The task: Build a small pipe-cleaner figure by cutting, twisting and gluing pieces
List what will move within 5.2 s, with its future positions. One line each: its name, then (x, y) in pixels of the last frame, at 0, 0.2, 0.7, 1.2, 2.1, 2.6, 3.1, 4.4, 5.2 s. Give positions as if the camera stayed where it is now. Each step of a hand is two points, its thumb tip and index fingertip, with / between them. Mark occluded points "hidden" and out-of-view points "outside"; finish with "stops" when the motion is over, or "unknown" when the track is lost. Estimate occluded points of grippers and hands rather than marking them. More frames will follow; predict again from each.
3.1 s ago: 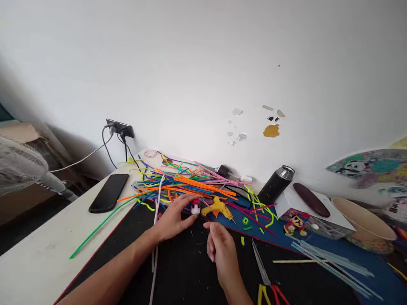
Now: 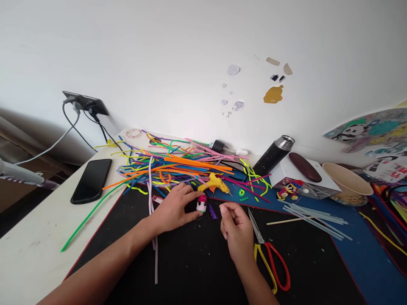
left hand: (200, 211)/(205, 196) (201, 212)/(203, 197) (199, 211)/(202, 196) (199, 213)/(200, 196) (200, 202)/(196, 195) (187, 186)/(181, 190) (192, 190)/(185, 195) (188, 188)/(191, 193) (179, 180)/(181, 187)
right hand: (223, 204)/(219, 209) (224, 209)/(221, 214) (224, 211)/(220, 216) (221, 212)/(217, 218) (219, 211)/(216, 217) (219, 211)/(216, 217) (218, 211)/(215, 217) (217, 212)/(214, 218) (233, 204)/(231, 208)

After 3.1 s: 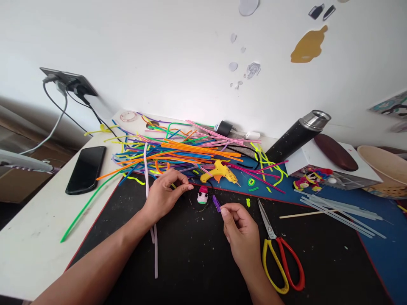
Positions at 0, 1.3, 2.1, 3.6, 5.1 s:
left hand: (193, 182)/(185, 186) (188, 179)/(193, 184) (176, 171)/(179, 178) (176, 177)/(180, 174) (190, 183)/(189, 185)
right hand: (224, 207)/(220, 211) (223, 207)/(219, 212) (242, 201)/(239, 203) (202, 219)/(199, 222) (201, 199)/(198, 200)

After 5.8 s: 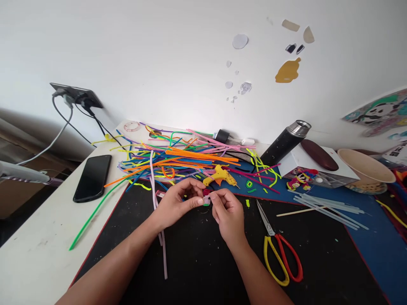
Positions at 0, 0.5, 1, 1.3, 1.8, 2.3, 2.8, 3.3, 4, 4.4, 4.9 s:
red and yellow handled scissors: (271, 232) (271, 232) (271, 232) (271, 232) (271, 232) (271, 232) (270, 233) (271, 233) (276, 238) (259, 243) (220, 215)
short pale pink pipe-cleaner piece: (206, 197) (208, 196) (206, 197) (207, 196) (207, 195) (205, 193) (202, 190) (201, 190) (201, 189) (201, 189) (196, 183)
left hand: (208, 199)/(204, 189) (207, 196)/(204, 199) (207, 198)/(205, 200) (204, 195)/(205, 198) (203, 195)/(203, 197) (201, 192)/(198, 195) (201, 189)/(196, 192) (199, 188)/(195, 194) (198, 188)/(195, 192) (198, 187)/(195, 192) (191, 183)/(191, 187)
right hand: (213, 191)/(212, 200) (211, 194)/(210, 203) (211, 194)/(210, 203) (211, 194)/(209, 202) (210, 193)/(208, 199) (239, 215)/(234, 215) (270, 257)/(271, 243) (280, 254)/(275, 241) (282, 246)/(274, 240) (271, 255)/(254, 257) (237, 221)/(215, 222)

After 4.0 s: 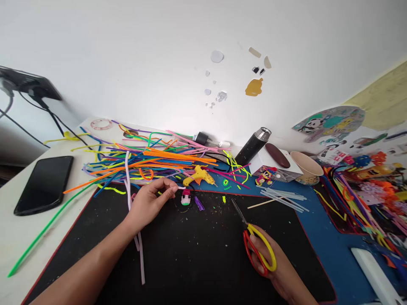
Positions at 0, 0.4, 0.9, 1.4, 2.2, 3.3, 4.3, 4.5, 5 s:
red and yellow handled scissors: (246, 225) (232, 231) (199, 211) (201, 210) (193, 215) (188, 219) (193, 222) (206, 212) (195, 219)
short pale pink pipe-cleaner piece: (181, 188) (181, 188) (176, 183) (175, 182) (175, 182) (173, 184) (168, 180) (169, 178) (177, 184)
left hand: (178, 187)/(175, 192) (177, 186)/(175, 191) (171, 183)/(170, 187) (170, 181)/(170, 186) (169, 182)/(170, 185) (174, 181)/(172, 183) (168, 176)/(166, 182) (171, 178)/(171, 184) (175, 185)/(174, 187)
right hand: (250, 231)/(245, 228) (242, 238)/(229, 244) (214, 213)/(194, 218) (226, 215)/(189, 213) (186, 221)/(184, 218) (182, 225)/(177, 224) (205, 227)/(183, 225) (214, 215)/(195, 214) (191, 226)/(185, 222)

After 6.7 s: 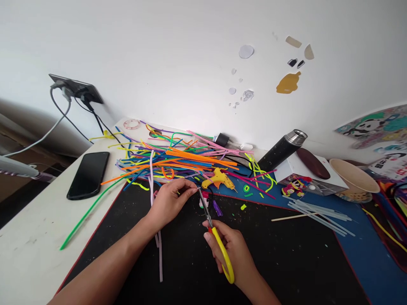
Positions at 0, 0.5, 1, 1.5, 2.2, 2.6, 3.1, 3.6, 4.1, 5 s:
red and yellow handled scissors: (211, 225) (210, 224) (207, 229) (211, 227) (212, 226) (212, 226) (213, 226) (209, 231) (203, 237) (213, 238)
short pale pink pipe-cleaner piece: (198, 188) (198, 188) (198, 189) (198, 188) (199, 190) (199, 190) (197, 189) (195, 195) (193, 199) (194, 198)
left hand: (196, 188)/(196, 191) (196, 187)/(195, 190) (196, 188)/(196, 191) (195, 188)/(195, 191) (196, 190)/(196, 194) (197, 190)/(196, 193) (196, 192)/(196, 188) (198, 191)/(196, 195) (200, 197)/(196, 200) (199, 195)/(192, 202)
right hand: (200, 233)/(200, 228) (203, 234)/(200, 226) (206, 257)/(197, 230) (205, 234)/(200, 231) (204, 232)/(201, 231) (202, 233)/(202, 233) (203, 233)/(203, 234) (201, 240)/(202, 240) (196, 250)/(197, 246) (206, 247)/(201, 247)

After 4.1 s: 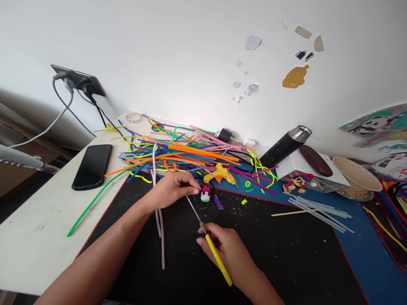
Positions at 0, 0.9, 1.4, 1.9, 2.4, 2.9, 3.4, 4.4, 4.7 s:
red and yellow handled scissors: (203, 229) (214, 230) (217, 226) (214, 224) (209, 226) (208, 226) (209, 226) (214, 222) (213, 223)
left hand: (202, 190)/(198, 193) (201, 188)/(194, 195) (201, 196)/(198, 196) (199, 189)/(194, 193) (203, 188)/(194, 192) (202, 187)/(192, 192) (200, 190)/(188, 194) (200, 190)/(195, 193) (201, 190)/(195, 194)
right hand: (197, 241)/(198, 238) (207, 238)/(202, 238) (212, 233)/(206, 233) (203, 229)/(204, 231) (199, 236)/(201, 235) (199, 237)/(199, 234) (203, 234)/(199, 234) (211, 227)/(204, 231) (210, 228)/(203, 232)

